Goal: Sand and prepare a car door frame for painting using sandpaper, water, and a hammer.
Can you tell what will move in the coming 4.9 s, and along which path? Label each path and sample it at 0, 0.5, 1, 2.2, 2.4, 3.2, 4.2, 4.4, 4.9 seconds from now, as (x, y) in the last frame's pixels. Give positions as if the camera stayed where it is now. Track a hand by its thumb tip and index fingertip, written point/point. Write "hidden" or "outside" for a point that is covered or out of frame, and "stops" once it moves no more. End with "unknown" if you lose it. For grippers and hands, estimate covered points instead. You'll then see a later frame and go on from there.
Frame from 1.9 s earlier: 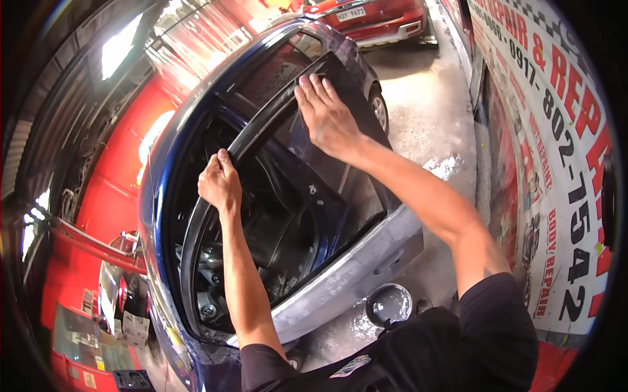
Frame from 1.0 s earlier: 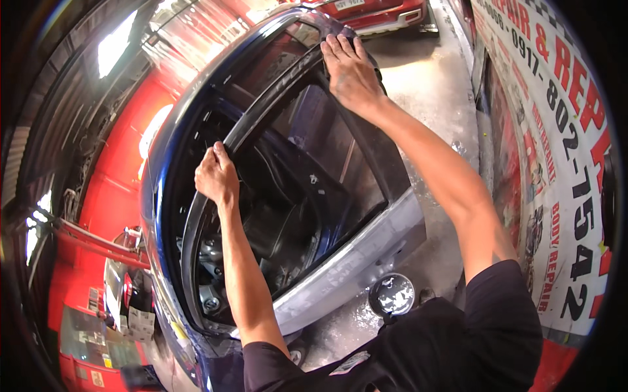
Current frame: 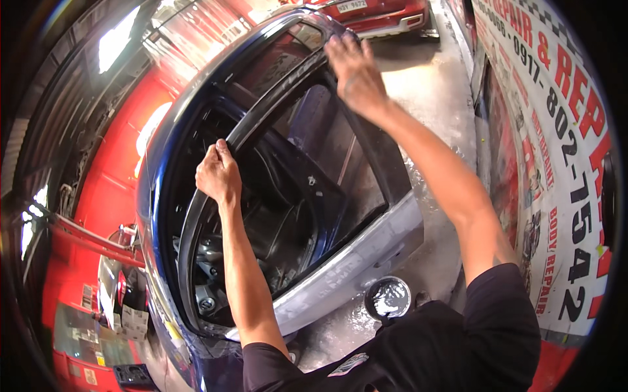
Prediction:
dark sandpaper sheet: (349, 45) (347, 50) (344, 55) (338, 38) (345, 47) (315, 59) hidden hidden (308, 70)
right hand: (336, 66)/(331, 43) (334, 66)/(320, 45) (340, 82)/(333, 57) (334, 67)/(324, 40) (339, 78)/(331, 51) (307, 90)/(301, 68) (338, 74)/(334, 49) (334, 77)/(325, 53) (309, 92)/(294, 71)

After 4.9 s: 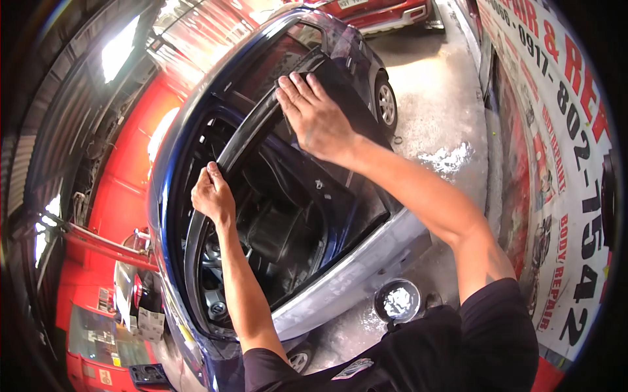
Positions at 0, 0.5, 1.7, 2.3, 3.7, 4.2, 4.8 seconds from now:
car front door with black window frame and sanded panel: (336, 270) (330, 278) (361, 141) (352, 127) (343, 98) (361, 87) (345, 130)
dark sandpaper sheet: (296, 83) (432, 137) (490, 206) (464, 184) (453, 181) (456, 172) (445, 167)
left hand: (211, 160)/(216, 178) (212, 161)/(217, 176) (283, 47)/(288, 70) (310, 60)/(297, 80) (291, 72)/(280, 94) (307, 61)/(287, 98) (262, 97)/(257, 101)
right hand: (299, 107)/(282, 85) (435, 137)/(431, 124) (492, 199)/(490, 199) (466, 178)/(466, 180) (452, 177)/(454, 177) (456, 168)/(456, 168) (446, 163)/(442, 164)

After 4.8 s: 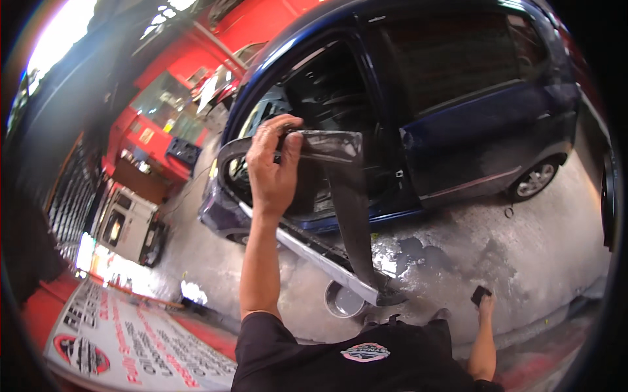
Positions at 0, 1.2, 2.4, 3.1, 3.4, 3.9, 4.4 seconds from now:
car front door with black window frame and sanded panel: (319, 253) (287, 246) (271, 246) (276, 255) (277, 255) (267, 251) (268, 250)
dark sandpaper sheet: (480, 295) (351, 120) hidden (340, 120) (400, 147) (358, 147) (364, 162)
left hand: (296, 131)/(296, 125) (280, 104)/(277, 119) (280, 109)/(287, 117) (276, 110)/(282, 119) (282, 109)/(289, 117) (280, 113)/(292, 116) (276, 117)/(290, 119)
right hand: (484, 295)/(485, 289) (341, 156)/(333, 124) (322, 128)/(322, 99) (331, 153)/(319, 117) (374, 160)/(374, 116) (346, 165)/(342, 126) (349, 167)/(355, 134)

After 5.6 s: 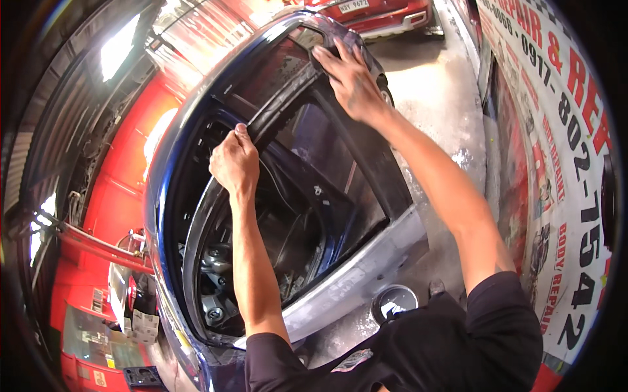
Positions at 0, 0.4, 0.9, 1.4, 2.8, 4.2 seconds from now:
car front door with black window frame and sanded panel: (336, 274) (334, 272) (331, 266) (323, 265) (326, 266) (318, 268)
dark sandpaper sheet: (332, 57) (338, 76) (326, 64) (337, 63) (338, 62) hidden
right hand: (335, 83)/(316, 49) (338, 104)/(324, 72) (322, 88)/(313, 61) (328, 88)/(320, 62) (329, 87)/(318, 63) (317, 85)/(296, 70)

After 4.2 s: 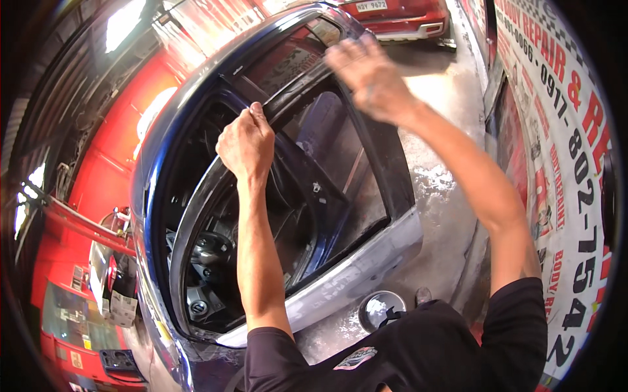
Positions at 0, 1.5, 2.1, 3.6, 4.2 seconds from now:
car front door with black window frame and sanded panel: (328, 273) (348, 276) (340, 275) (385, 263) (370, 271)
dark sandpaper sheet: hidden (419, 89) hidden (421, 164) (426, 150)
left hand: (257, 101)/(253, 123) (261, 95)/(247, 94) (259, 101)/(255, 129) (370, 44)/(351, 63) (414, 154)/(402, 141)
right hand: (353, 75)/(331, 54) (423, 97)/(418, 76) (340, 103)/(340, 73) (413, 160)/(403, 152) (433, 141)/(423, 132)

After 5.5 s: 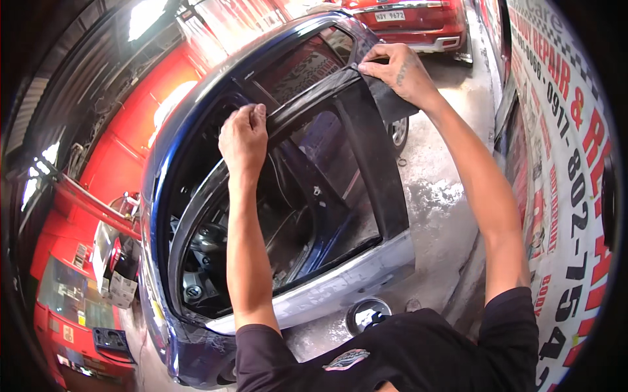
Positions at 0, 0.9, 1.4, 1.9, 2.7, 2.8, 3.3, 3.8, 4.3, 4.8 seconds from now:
car front door with black window frame and sanded panel: (318, 274) (318, 260) (319, 256) (322, 252) (320, 255) stops
dark sandpaper sheet: (391, 97) (385, 86) (381, 84) (384, 82) (381, 83) (380, 85) (377, 81) (382, 94) (372, 103) (381, 96)
left hand: (263, 104)/(256, 110) (259, 111)/(260, 133) (260, 108)/(257, 133) (260, 107)/(257, 133) (259, 109)/(256, 134) (257, 109)/(255, 133) (259, 107)/(256, 132) (258, 108)/(255, 131) stops
right hand: (366, 66)/(372, 63) (350, 62)/(360, 56) (350, 60)/(359, 52) (348, 60)/(357, 54) (345, 58)/(356, 51) (346, 65)/(356, 58) (341, 59)/(351, 52) (354, 69)/(364, 67) (348, 71)/(357, 71) (356, 66)/(365, 62)

